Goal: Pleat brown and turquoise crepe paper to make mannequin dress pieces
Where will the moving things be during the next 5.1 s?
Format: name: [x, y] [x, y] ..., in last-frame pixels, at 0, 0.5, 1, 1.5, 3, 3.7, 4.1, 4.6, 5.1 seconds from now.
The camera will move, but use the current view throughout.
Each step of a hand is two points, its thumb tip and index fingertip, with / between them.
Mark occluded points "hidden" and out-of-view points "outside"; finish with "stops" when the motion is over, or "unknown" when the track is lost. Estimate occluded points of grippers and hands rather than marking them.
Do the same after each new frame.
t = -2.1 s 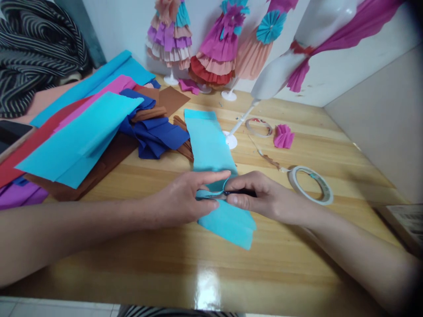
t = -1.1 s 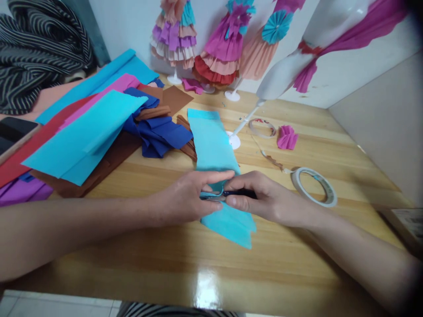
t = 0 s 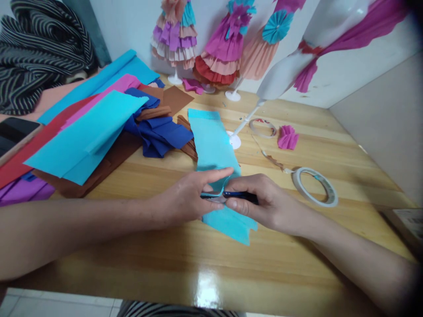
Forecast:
long turquoise crepe paper strip: [217, 165] [217, 165] [217, 165] [217, 164] [225, 165] [225, 168] [224, 159] [219, 170] [214, 175]
blue thread snips: [229, 195] [228, 194] [227, 195] [227, 194] [306, 154] [301, 199] stops
small turquoise paper offcut: hidden hidden hidden hidden [296, 132] [285, 155] stops
left hand: [228, 207]/[235, 172] [227, 205]/[235, 171] [230, 204]/[235, 172] [223, 202]/[232, 171] [217, 196]/[226, 166] [222, 206]/[233, 192] [226, 191]/[223, 176] [205, 165]/[204, 156] [213, 111]/[208, 105]
right hand: [222, 203]/[234, 212] [219, 203]/[234, 212] [216, 200]/[226, 211] [216, 199]/[232, 211] [295, 153]/[298, 136] [280, 200]/[268, 180] [233, 200]/[242, 204] [243, 232]/[252, 242] [240, 236]/[240, 248]

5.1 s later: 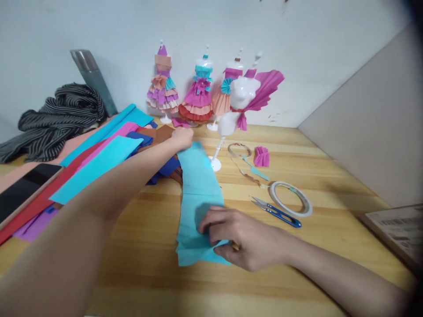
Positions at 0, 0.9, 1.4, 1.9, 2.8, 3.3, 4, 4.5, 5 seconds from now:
long turquoise crepe paper strip: [200, 195] [197, 183] [193, 183] [196, 177] [199, 185] [199, 187] stops
left hand: [197, 143]/[193, 138] [189, 118]/[193, 117] unknown
right hand: [219, 248]/[219, 258] [213, 226]/[215, 237] [210, 228]/[209, 238] [214, 224]/[213, 234] [222, 235]/[224, 245] [222, 242]/[229, 253] [223, 244]/[228, 256] [221, 249]/[228, 254] [221, 239]/[228, 250]

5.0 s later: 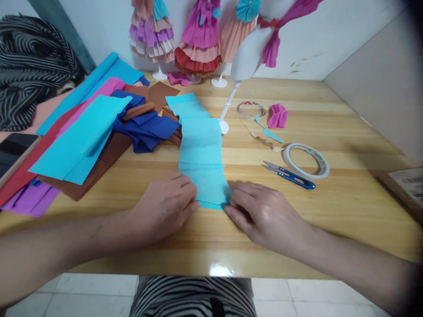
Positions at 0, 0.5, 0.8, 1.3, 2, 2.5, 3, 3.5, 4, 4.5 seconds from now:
left hand: [195, 199]/[187, 205] [186, 204]/[189, 207] [190, 200]/[184, 208] [190, 198]/[181, 208] [187, 198]/[189, 200] [189, 195]/[185, 205] stops
right hand: [227, 204]/[235, 213] [228, 204]/[228, 208] [230, 207]/[226, 208] [228, 203]/[233, 213] [231, 202]/[227, 207] [231, 206]/[233, 214] [235, 202]/[230, 209] [236, 201]/[232, 206] stops

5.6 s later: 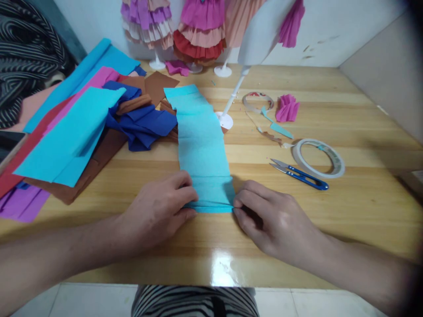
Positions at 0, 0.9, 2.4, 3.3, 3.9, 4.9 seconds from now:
long turquoise crepe paper strip: [202, 150] [199, 148] [195, 123] [217, 73] [209, 73] [212, 52]
left hand: [190, 205]/[192, 206] [188, 199]/[187, 209] [188, 168]/[189, 181] [194, 82]/[200, 99] [182, 81]/[187, 91] [186, 39]/[183, 56]
right hand: [240, 205]/[238, 215] [243, 206]/[234, 209] [259, 170]/[254, 178] [225, 91]/[224, 77] [259, 71]/[252, 87] [287, 14]/[282, 51]

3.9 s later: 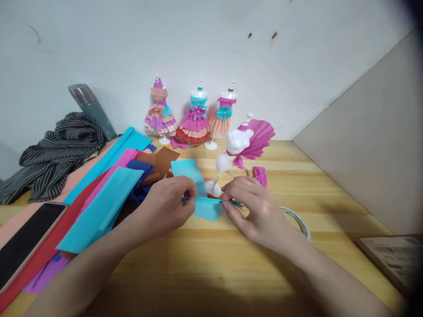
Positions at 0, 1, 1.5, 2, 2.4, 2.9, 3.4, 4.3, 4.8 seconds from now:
long turquoise crepe paper strip: [202, 195] [203, 186] [210, 185] [208, 185] [206, 187] [208, 189] [208, 190] [212, 181] [209, 180]
left hand: [188, 198]/[191, 205] [190, 179]/[188, 182] [198, 184]/[195, 187] [196, 183]/[193, 187] [197, 187]/[196, 189] [203, 183]/[196, 187] [206, 187]/[198, 191] [202, 186]/[198, 186] [199, 188]/[197, 179]
right hand: [226, 200]/[224, 206] [233, 183]/[237, 187] [227, 191]/[228, 168] [223, 196]/[226, 177] [227, 186]/[229, 181] [228, 187]/[231, 181] [231, 186]/[238, 190] [238, 185]/[245, 192] [238, 185]/[244, 192]

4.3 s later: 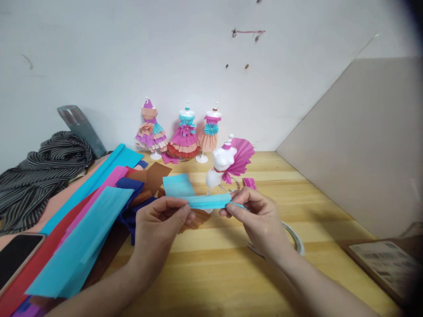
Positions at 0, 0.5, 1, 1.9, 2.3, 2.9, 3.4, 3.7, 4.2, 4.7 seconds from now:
right hand: [226, 204]/[234, 210] [227, 203]/[233, 210] [229, 204]/[226, 197] [228, 204]/[233, 210] [230, 205]/[234, 211] [231, 205]/[237, 215] [232, 207]/[237, 216] [224, 202]/[230, 208] [230, 206]/[222, 197] [230, 207]/[229, 207]

